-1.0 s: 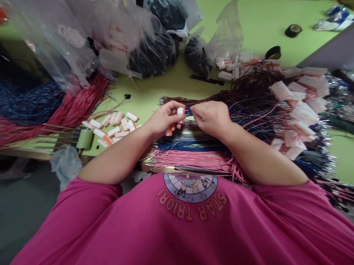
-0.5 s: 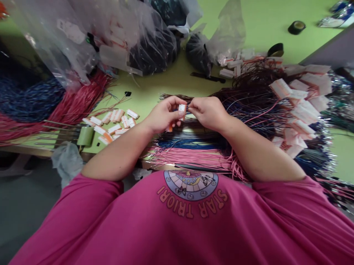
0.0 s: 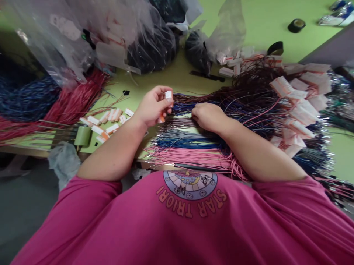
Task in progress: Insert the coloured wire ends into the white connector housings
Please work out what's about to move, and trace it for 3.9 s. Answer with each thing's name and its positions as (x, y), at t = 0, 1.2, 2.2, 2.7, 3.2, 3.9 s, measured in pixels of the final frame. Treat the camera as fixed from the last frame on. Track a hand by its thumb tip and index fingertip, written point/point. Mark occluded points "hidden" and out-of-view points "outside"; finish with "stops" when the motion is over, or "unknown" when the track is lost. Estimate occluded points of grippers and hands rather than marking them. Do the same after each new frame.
white and orange connector housing: (169, 96) (173, 103) (180, 112) (181, 113) (186, 111) (180, 111)
white and orange connector housing: (161, 118) (163, 122) (166, 129) (166, 130) (173, 130) hidden
grey wire: hidden (208, 111) (190, 111) (189, 113) (193, 112) (191, 110)
left hand: (172, 101)/(172, 92) (177, 108)/(176, 97) (186, 118)/(183, 105) (187, 118)/(184, 107) (189, 116)/(189, 108) (183, 117)/(185, 107)
right hand: (195, 115)/(193, 118) (215, 113)/(213, 118) (193, 112)/(189, 113) (192, 110)/(193, 116) (193, 114)/(193, 117) (198, 115)/(199, 114)

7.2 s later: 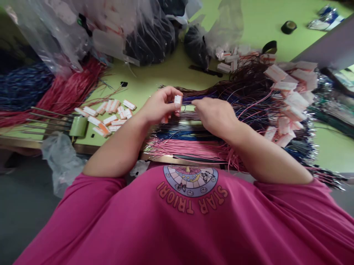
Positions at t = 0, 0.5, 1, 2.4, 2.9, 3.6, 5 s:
white and orange connector housing: (178, 102) (175, 98) (177, 100) (183, 108) (182, 109) (184, 106) (178, 103)
blue wire: hidden (189, 132) (203, 136) (187, 113) (189, 112) (191, 111) hidden
left hand: (182, 107)/(182, 96) (178, 102)/(179, 92) (180, 106)/(181, 95) (186, 114)/(185, 102) (186, 115)/(185, 103) (185, 111)/(185, 99) (181, 107)/(183, 96)
right hand: (195, 109)/(192, 112) (191, 134)/(191, 135) (208, 134)/(201, 141) (187, 112)/(186, 119) (191, 111)/(192, 117) (190, 112)/(190, 116) (191, 162)/(182, 156)

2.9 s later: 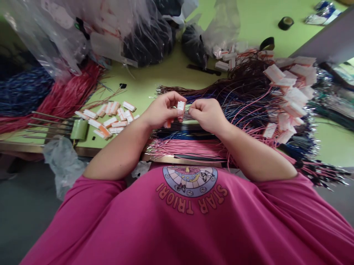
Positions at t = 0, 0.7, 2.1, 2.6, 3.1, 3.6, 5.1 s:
white and orange connector housing: (181, 108) (184, 105) (178, 102) (179, 104) (178, 103) (180, 105) (291, 76)
white and orange connector housing: (168, 124) (169, 122) (165, 121) (165, 122) (164, 122) (165, 124) (161, 109)
pink wire: hidden hidden (183, 161) (189, 113) (188, 113) (188, 113) hidden
left hand: (186, 114)/(184, 102) (184, 111)/(184, 98) (180, 107)/(182, 96) (182, 109)/(184, 97) (184, 109)/(182, 97) (187, 113)/(184, 98) (166, 99)/(165, 77)
right hand: (191, 110)/(191, 116) (189, 111)/(190, 116) (192, 161)/(183, 155) (192, 115)/(189, 119) (191, 118)/(190, 122) (190, 119)/(191, 123) (294, 84)/(305, 79)

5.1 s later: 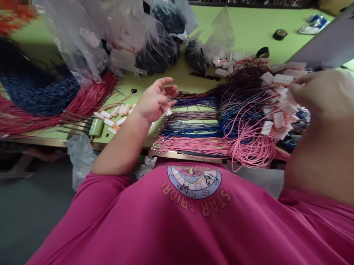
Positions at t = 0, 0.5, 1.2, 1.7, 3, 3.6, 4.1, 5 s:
white and orange connector housing: (167, 109) (170, 106) (174, 87) (180, 103) (183, 107) stops
brown wire: hidden hidden (182, 93) (192, 88) (188, 104) stops
left hand: (171, 100)/(171, 82) (175, 97)/(169, 75) (179, 80)/(172, 86) (184, 107)/(182, 98) (188, 109)/(185, 102) (189, 109)/(186, 102) (187, 111)/(187, 103) (189, 112)/(187, 105)
right hand: (287, 87)/(297, 82) (169, 110)/(176, 114) (182, 93)/(185, 94) (197, 90)/(194, 90) (188, 102)/(187, 109) (188, 103)/(186, 106) (189, 104)/(186, 108) (188, 106)/(187, 110)

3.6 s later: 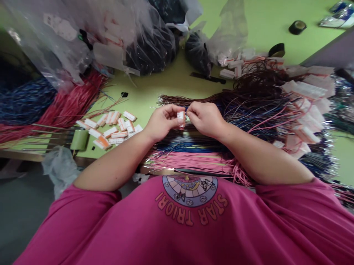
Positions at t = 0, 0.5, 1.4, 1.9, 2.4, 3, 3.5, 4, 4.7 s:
white and orange connector housing: (181, 119) (182, 119) (182, 121) (165, 98) (165, 99) (172, 109) (179, 116) (179, 116) (182, 121)
brown wire: (187, 113) (187, 115) (187, 116) (178, 98) (179, 99) hidden hidden hidden hidden
dark blue wire: hidden hidden hidden (196, 107) (197, 108) (189, 117) (190, 112) (188, 114) (188, 119)
left hand: (188, 122)/(184, 112) (186, 123)/(185, 113) (187, 125)/(186, 116) (170, 101)/(166, 90) (169, 103)/(166, 92) (176, 111)/(173, 101) (183, 121)/(181, 108) (184, 120)/(181, 109) (188, 128)/(185, 117)
right hand: (187, 112)/(185, 114) (188, 113)/(185, 116) (187, 115)/(186, 119) (205, 106)/(198, 108) (201, 111)/(196, 108) (196, 123)/(188, 123) (193, 115)/(191, 118) (191, 116)/(191, 119) (189, 119)/(190, 124)

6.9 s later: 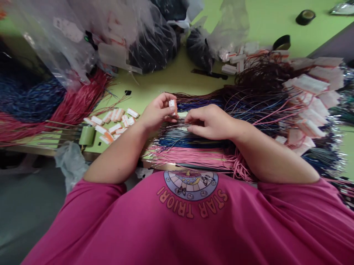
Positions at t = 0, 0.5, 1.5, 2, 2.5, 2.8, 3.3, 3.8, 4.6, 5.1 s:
white and orange connector housing: (173, 107) (175, 109) (180, 114) (179, 114) (179, 116) (180, 115) (179, 111) (171, 101) (172, 104) (177, 111)
grey wire: (186, 124) (187, 110) (185, 115) (186, 114) (186, 115) (185, 115) (185, 113) hidden hidden hidden
left hand: (177, 111)/(176, 100) (179, 114)/(179, 102) (186, 120)/(182, 108) (185, 121)/(182, 110) (186, 121)/(183, 111) (187, 121)/(184, 111) (184, 117)/(182, 106) (176, 107)/(174, 94) (175, 109)/(175, 97) (182, 115)/(181, 102)
right hand: (187, 129)/(182, 128) (191, 110)/(187, 114) (186, 115)/(186, 121) (188, 115)/(187, 118) (186, 115)/(187, 119) (185, 116)/(188, 120) (185, 113)/(185, 117) (192, 129)/(189, 131) (188, 131)/(185, 133) (183, 146)/(177, 151)

